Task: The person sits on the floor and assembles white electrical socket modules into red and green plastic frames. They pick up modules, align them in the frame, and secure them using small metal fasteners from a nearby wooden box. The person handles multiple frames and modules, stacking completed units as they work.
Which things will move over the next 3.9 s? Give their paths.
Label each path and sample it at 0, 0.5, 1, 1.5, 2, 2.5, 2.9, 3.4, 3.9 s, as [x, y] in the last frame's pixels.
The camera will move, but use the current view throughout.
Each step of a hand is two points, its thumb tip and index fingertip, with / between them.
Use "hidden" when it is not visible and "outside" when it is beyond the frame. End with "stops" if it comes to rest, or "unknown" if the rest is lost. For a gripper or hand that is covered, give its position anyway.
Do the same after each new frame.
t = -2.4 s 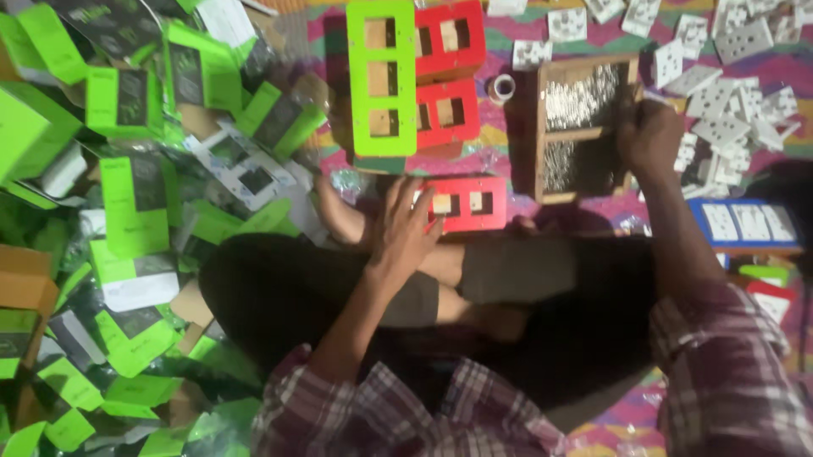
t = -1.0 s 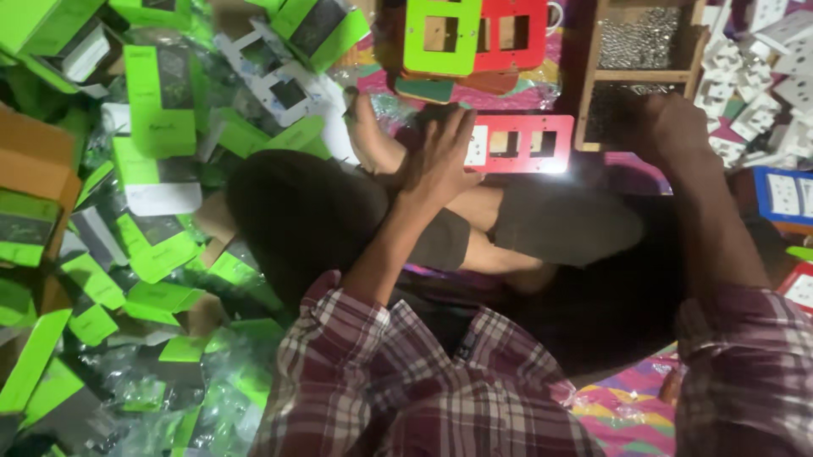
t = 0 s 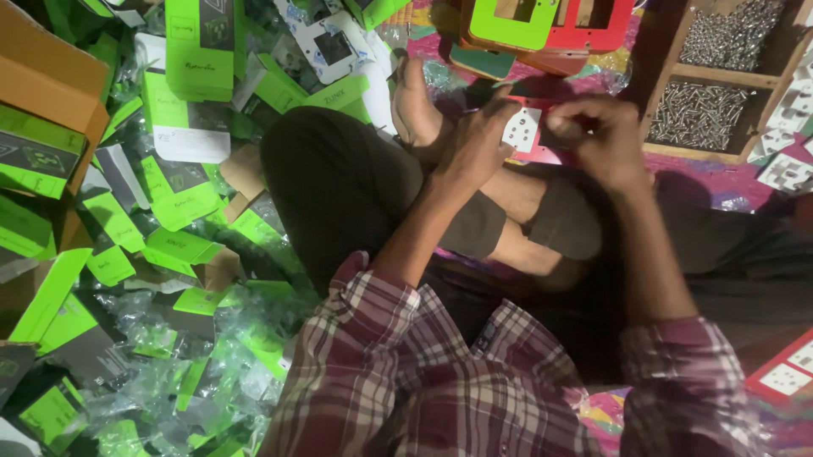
red three-slot faceplate with white socket: [549, 131] [568, 133] [560, 132] [553, 133] [552, 133] [557, 125] [533, 168] [484, 210] [497, 211]
left hand: [510, 148]/[517, 107] [508, 146]/[517, 107] [502, 151]/[512, 104] [504, 119]/[498, 91] [510, 152]/[500, 75] [512, 135]/[491, 66] [501, 114]/[498, 91] [501, 158]/[533, 122] [508, 174]/[554, 142]
right hand: [558, 121]/[558, 118] [535, 110]/[538, 95] [538, 171]/[542, 94] [551, 171]/[554, 103] [542, 172]/[556, 101] [537, 167]/[554, 88] [606, 160]/[615, 130] [668, 65]/[703, 38] [669, 35]/[691, 32]

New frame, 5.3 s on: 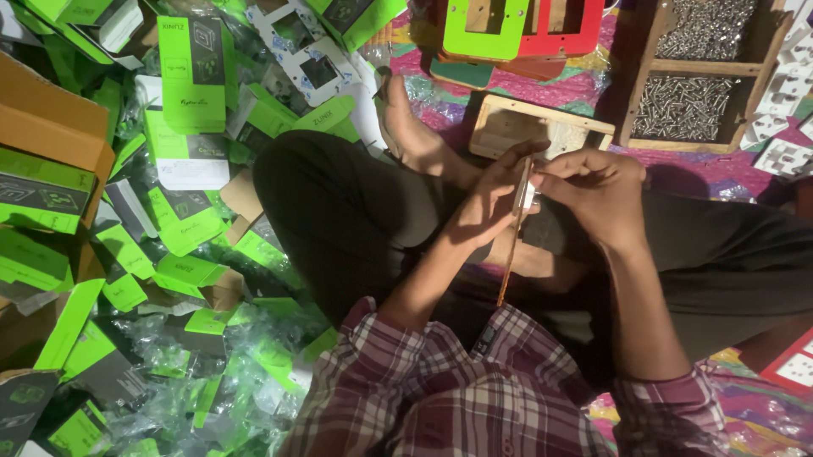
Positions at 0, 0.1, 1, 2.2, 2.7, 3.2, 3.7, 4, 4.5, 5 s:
red three-slot faceplate with white socket: [516, 228] [515, 228] [522, 236] [587, 232] [517, 117] [526, 141] [536, 103] [546, 106] [556, 109] [553, 114]
left hand: [521, 178]/[541, 146] [522, 179]/[543, 145] [533, 184]/[548, 146] [543, 213]/[544, 162] [497, 164]/[495, 150] [501, 180]/[502, 155] [526, 166]/[519, 136] [532, 168]/[525, 145] [539, 175]/[534, 149] [534, 180]/[513, 123]
right hand: [539, 177]/[544, 169] [539, 176]/[545, 168] [544, 171]/[542, 158] [541, 165]/[555, 138] [642, 95]/[642, 93] [611, 111]/[614, 105] [563, 171]/[565, 159] [559, 179]/[561, 171] [551, 179]/[553, 171] [544, 186]/[544, 173]

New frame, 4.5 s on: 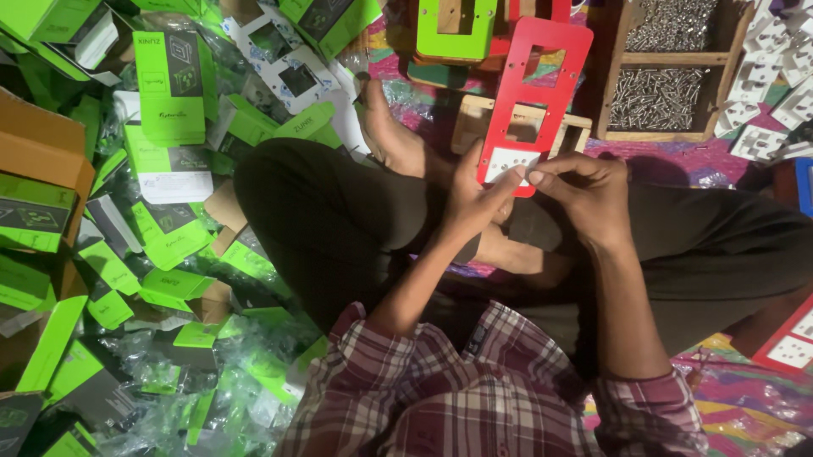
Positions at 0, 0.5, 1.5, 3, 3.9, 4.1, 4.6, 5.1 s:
red three-slot faceplate with white socket: [533, 107] [531, 111] [496, 144] [511, 106] [517, 113] [508, 101] stops
left hand: [521, 172]/[514, 147] [516, 177]/[493, 122] [481, 183]/[495, 131] [499, 178]/[508, 122] [504, 183]/[511, 123] [503, 169]/[506, 121] [497, 173]/[500, 122] [495, 175]/[494, 130]
right hand: [533, 175]/[535, 168] [527, 183]/[526, 170] [633, 15]/[641, 19] [521, 175]/[522, 169] [540, 156]/[519, 149] [542, 152]/[522, 146] [593, 136]/[584, 124] [568, 139]/[560, 136]

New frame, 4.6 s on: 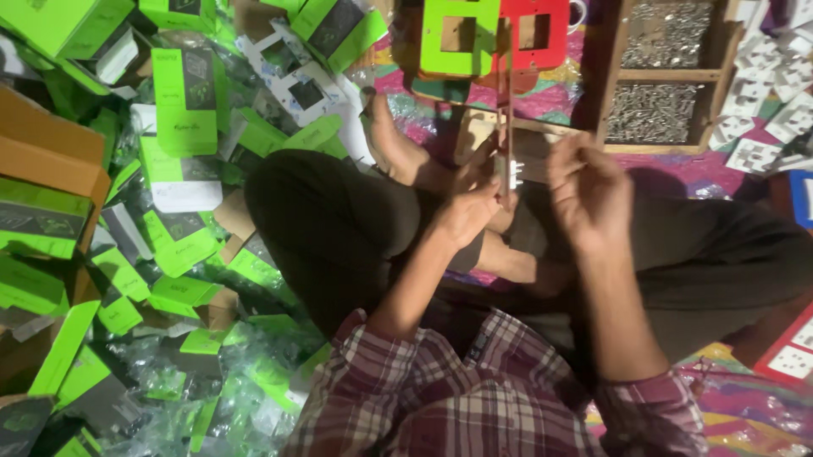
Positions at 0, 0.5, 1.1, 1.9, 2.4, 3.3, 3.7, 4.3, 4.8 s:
red three-slot faceplate with white socket: [507, 117] [508, 120] [507, 127] [502, 127] [507, 130] [508, 120] [512, 121] [518, 119] [523, 122]
left hand: [498, 184]/[500, 135] [496, 186]/[495, 142] [496, 174]/[499, 141] [492, 176]/[501, 143] [498, 178]/[502, 137] [495, 171]/[507, 153] [498, 173]/[512, 160] [500, 177]/[511, 135] [499, 179]/[508, 136]
right hand: [592, 149]/[582, 137] [567, 151]/[559, 149] [514, 173]/[510, 173] [509, 172]/[509, 167] [516, 167]/[511, 164] [515, 177]/[516, 168] [516, 183]/[518, 173] [521, 182]/[523, 173] [516, 187]/[522, 176]

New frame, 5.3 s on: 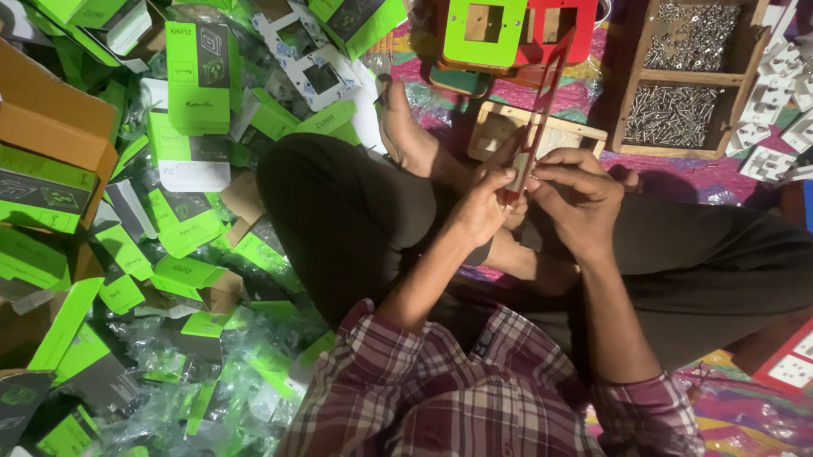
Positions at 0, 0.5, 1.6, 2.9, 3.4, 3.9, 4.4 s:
red three-slot faceplate with white socket: [539, 119] [547, 122] [545, 124] [564, 140] [556, 145] [554, 150] [553, 156]
left hand: [510, 172]/[523, 131] [517, 178]/[527, 132] [522, 182]/[528, 130] [533, 193]/[518, 123] [533, 193]/[510, 119] [535, 194]/[512, 127] [533, 197]/[515, 130]
right hand: [530, 184]/[536, 170] [544, 173]/[543, 168] [546, 177]/[543, 164] [644, 119]/[646, 109] [723, 91]/[724, 80] [747, 101]/[770, 88] [750, 82]/[777, 63]

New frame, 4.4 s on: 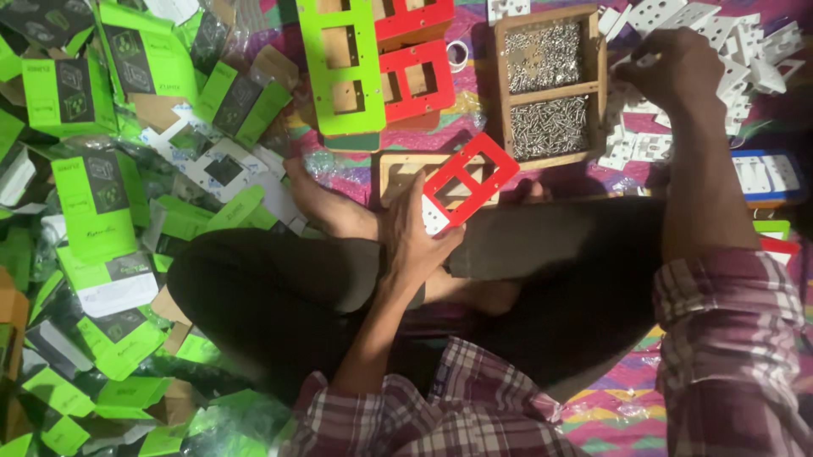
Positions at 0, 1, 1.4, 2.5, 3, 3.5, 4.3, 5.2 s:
red three-slot faceplate with white socket: [464, 185] [435, 179] [423, 171] [351, 162] [350, 158] [368, 156] [369, 167] [365, 172]
left hand: [460, 225]/[421, 172] [433, 222]/[395, 177] [421, 215]/[376, 163] [366, 218]/[318, 180] [364, 216]/[316, 175] [379, 210]/[324, 168] [388, 210]/[335, 167] [379, 231]/[329, 181]
right hand: [625, 72]/[641, 52] [534, 352]/[553, 323] [521, 388]/[542, 348] [486, 325]/[491, 318] [526, 294]/[531, 299] [573, 246]/[587, 231] [528, 272]/[528, 263] [509, 321]/[509, 318]

